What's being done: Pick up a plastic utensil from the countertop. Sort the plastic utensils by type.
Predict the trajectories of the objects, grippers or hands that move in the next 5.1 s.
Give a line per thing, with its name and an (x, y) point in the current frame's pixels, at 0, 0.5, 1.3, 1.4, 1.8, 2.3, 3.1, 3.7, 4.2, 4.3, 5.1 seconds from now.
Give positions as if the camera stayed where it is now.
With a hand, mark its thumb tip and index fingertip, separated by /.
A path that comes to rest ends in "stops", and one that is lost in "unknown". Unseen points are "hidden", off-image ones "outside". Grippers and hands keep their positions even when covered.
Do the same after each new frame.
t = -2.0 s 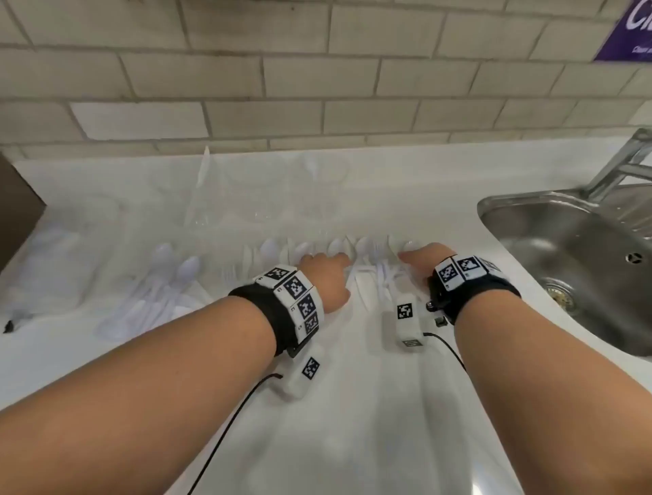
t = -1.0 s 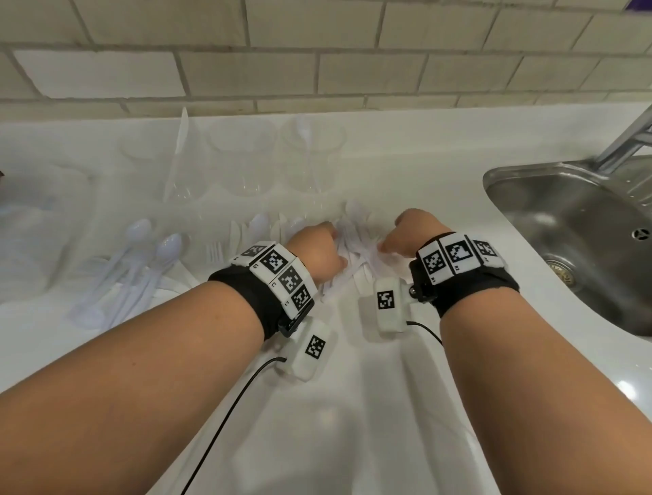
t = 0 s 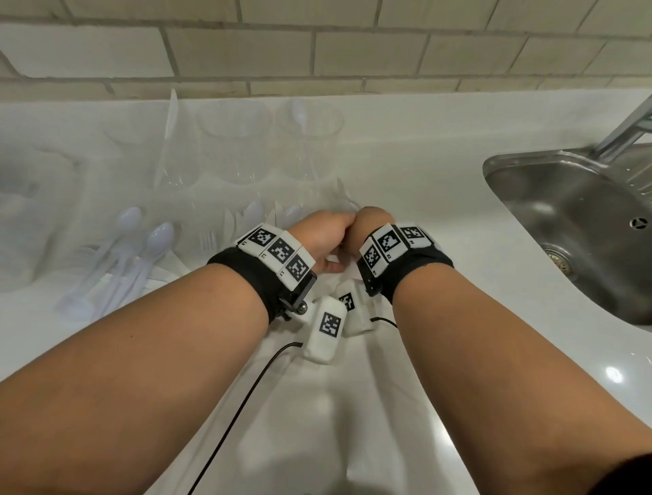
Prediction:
bunch of white plastic utensils: (346, 204) (336, 214) (255, 110) (245, 113) (225, 128) (184, 161) (134, 155) (155, 142) (168, 158) (169, 156) (149, 162)
left hand: (355, 220)/(361, 232) (312, 158)/(313, 146) (212, 181)/(268, 215) (208, 186)/(258, 218) (194, 173)/(232, 176) (226, 183)/(237, 171) (174, 150)/(168, 169) (190, 179)/(162, 172) (196, 180)/(173, 172) (196, 177)/(174, 170) (191, 176)/(170, 179)
right hand: (347, 241)/(354, 240) (345, 250)/(339, 242) (200, 117)/(220, 86) (190, 124)/(208, 94) (176, 158)/(181, 138) (166, 220)/(162, 213) (176, 150)/(200, 143) (132, 143)/(163, 153) (141, 132)/(159, 145) (146, 119)/(161, 128) (161, 51)/(159, 65)

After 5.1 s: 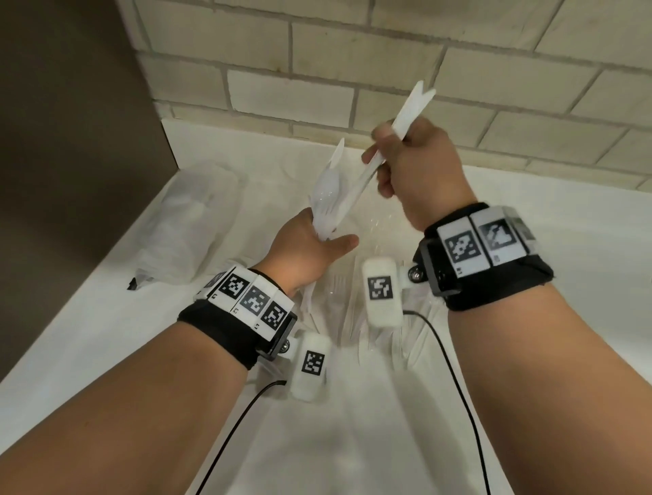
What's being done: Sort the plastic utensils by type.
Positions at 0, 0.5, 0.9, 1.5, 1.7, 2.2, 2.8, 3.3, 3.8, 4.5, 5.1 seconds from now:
bunch of white plastic utensils: (325, 209) (279, 193) (293, 197) (321, 201) (317, 202) (326, 190) (316, 196) (322, 188) (328, 184) (329, 189) (323, 193)
pair of white plastic knives: (385, 151) (345, 124) (330, 148) stops
bunch of white plastic forks: hidden hidden hidden (365, 148) (382, 139) (353, 178) (373, 176) (350, 182) (360, 176) (367, 181) (371, 182)
left hand: (356, 230)/(336, 228) (301, 189)/(300, 209) (314, 191)/(323, 205) (356, 207)/(341, 214) (353, 209)/(331, 215) (342, 208)/(341, 208) (332, 198)/(328, 209) (341, 206)/(335, 205) (345, 204)/(333, 201) (330, 188)/(350, 193) (334, 197)/(349, 189)
right hand: (383, 124)/(376, 135) (330, 128)/(329, 134) (330, 127)/(336, 130) (386, 125)/(382, 135) (391, 113)/(393, 122) (332, 192)/(335, 206) (358, 159)/(352, 169) (330, 190)/(341, 201) (335, 184)/(349, 188) (340, 194)/(340, 189) (344, 190)/(343, 176)

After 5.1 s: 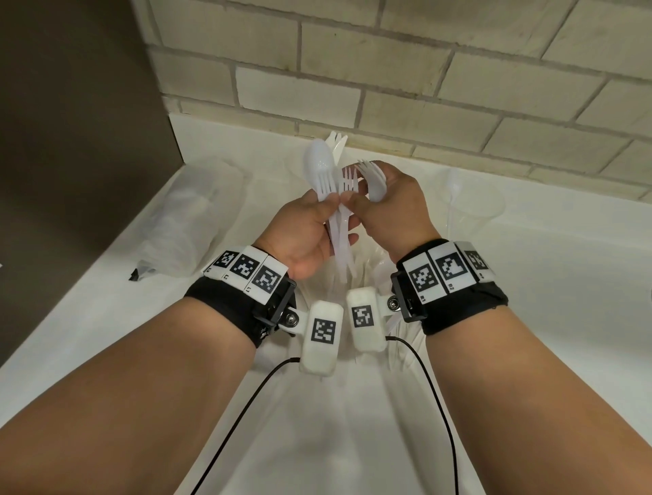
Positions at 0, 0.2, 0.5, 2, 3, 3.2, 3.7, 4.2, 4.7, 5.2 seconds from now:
bunch of white plastic utensils: (326, 192) (323, 195) (332, 196) (319, 192) (314, 192) (320, 182) (330, 183) (372, 197) (414, 206) (521, 151)
bunch of white plastic forks: (374, 182) (379, 179) (373, 182) (439, 117) (391, 181) stops
left hand: (337, 197)/(352, 189) (337, 201)/(342, 197) (346, 222)/(362, 202) (324, 196)/(334, 198) (318, 193)/(328, 194) (323, 182)/(334, 182) (334, 183)/(347, 185) (376, 209)/(387, 229) (405, 226)/(404, 248) (365, 220)/(361, 209)
right hand: (346, 189)/(347, 175) (359, 175)/(355, 171) (345, 188)/(350, 176) (431, 130)/(429, 90) (339, 194)/(322, 191) (348, 170)/(341, 172) (425, 163)/(420, 151) (358, 175)/(369, 157) (407, 172)/(409, 170) (547, 106)/(541, 108)

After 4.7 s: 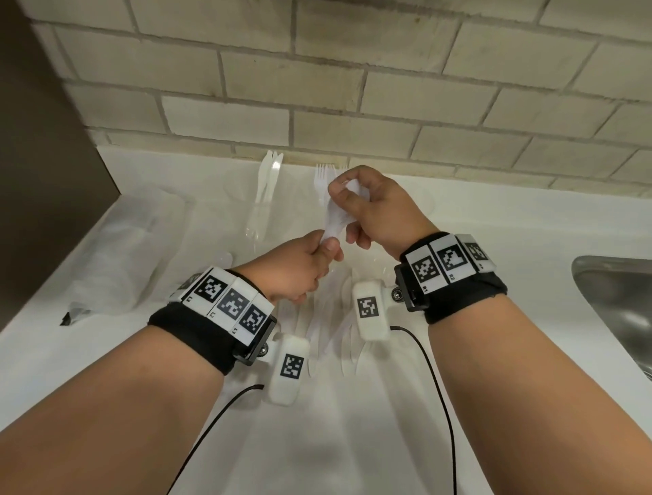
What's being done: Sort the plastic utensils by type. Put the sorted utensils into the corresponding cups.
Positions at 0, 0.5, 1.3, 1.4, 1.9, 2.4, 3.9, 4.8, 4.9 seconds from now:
bunch of white plastic utensils: (337, 216) (426, 158) (382, 219) stops
bunch of white plastic utensils: (336, 322) (336, 322) (336, 322) (336, 322) (326, 318) (310, 304) (281, 227) (222, 216) (191, 206)
left hand: (337, 235)/(341, 256) (299, 233)/(298, 223) (298, 347)/(290, 288) (296, 342)/(298, 286) (305, 306)/(314, 296) (301, 309)/(317, 308) (275, 239)/(307, 241) (264, 199)/(267, 212) (234, 179)/(237, 184)
right hand: (330, 185)/(335, 183) (444, 115)/(442, 118) (389, 268)/(414, 287) (389, 295)/(412, 316) (305, 324)/(353, 300) (319, 315)/(328, 309) (259, 254)/(265, 235) (243, 294)/(243, 280) (275, 237)/(255, 266)

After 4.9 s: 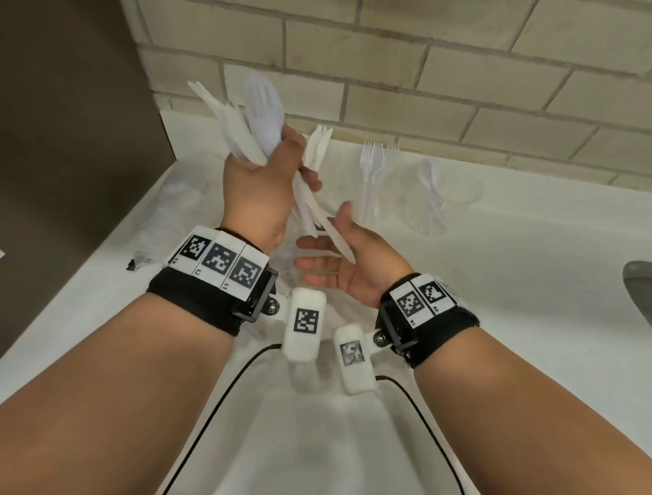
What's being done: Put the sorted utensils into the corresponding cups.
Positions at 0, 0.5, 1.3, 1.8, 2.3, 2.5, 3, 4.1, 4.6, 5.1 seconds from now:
bunch of white plastic utensils: (273, 158) (289, 173) (318, 191) (322, 207) (323, 212) (316, 211) (319, 219) (322, 230) (318, 228) (320, 224)
bunch of white plastic knives: hidden hidden hidden hidden hidden (334, 190) (349, 208) (345, 176) (352, 178) (356, 171)
left hand: (299, 143)/(303, 147) (321, 166)/(318, 172) (349, 215)/(342, 217) (357, 223)/(352, 232) (351, 229)/(348, 235) (352, 220)/(345, 220) (332, 207)/(351, 217) (351, 233)/(358, 226) (347, 243)/(353, 230) (349, 242)/(353, 227)
right hand: (329, 203)/(305, 231) (355, 185)/(292, 212) (375, 97)/(362, 80) (332, 147)/(332, 126) (332, 164)/(358, 157) (322, 193)/(342, 202) (353, 181)/(355, 188) (322, 201)/(333, 205) (331, 179)/(334, 196) (329, 163)/(333, 171)

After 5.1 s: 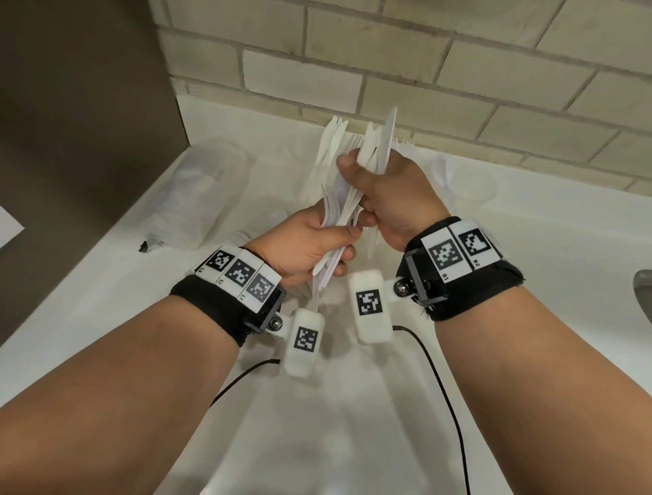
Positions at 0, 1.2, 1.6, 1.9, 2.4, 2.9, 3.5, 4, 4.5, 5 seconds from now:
bunch of white plastic utensils: (334, 214) (334, 215) (327, 215) (325, 215) (266, 200) (251, 183) (286, 189) (326, 195) (321, 197) (323, 183)
bunch of white plastic knives: (373, 163) (369, 167) (378, 161) (389, 150) (384, 92) (347, 102) (328, 139) stops
white plastic spoon: hidden hidden hidden hidden hidden hidden hidden (342, 209) (350, 207) (366, 187)
left hand: (361, 234)/(366, 220) (356, 244)/(360, 232) (356, 231)/(353, 224) (347, 233)/(345, 225) (281, 180)/(291, 176) (263, 168)/(270, 165) (308, 177)/(311, 181) (348, 190)/(360, 202) (342, 195)/(350, 197) (332, 212)/(336, 205)
right hand: (346, 154)/(349, 162) (346, 168)/(344, 142) (368, 146)/(367, 148) (395, 123)/(396, 128) (390, 66)/(386, 57) (330, 107)/(332, 99) (335, 113)/(325, 107) (360, 186)/(375, 160) (368, 170)/(371, 147) (321, 186)/(338, 198)

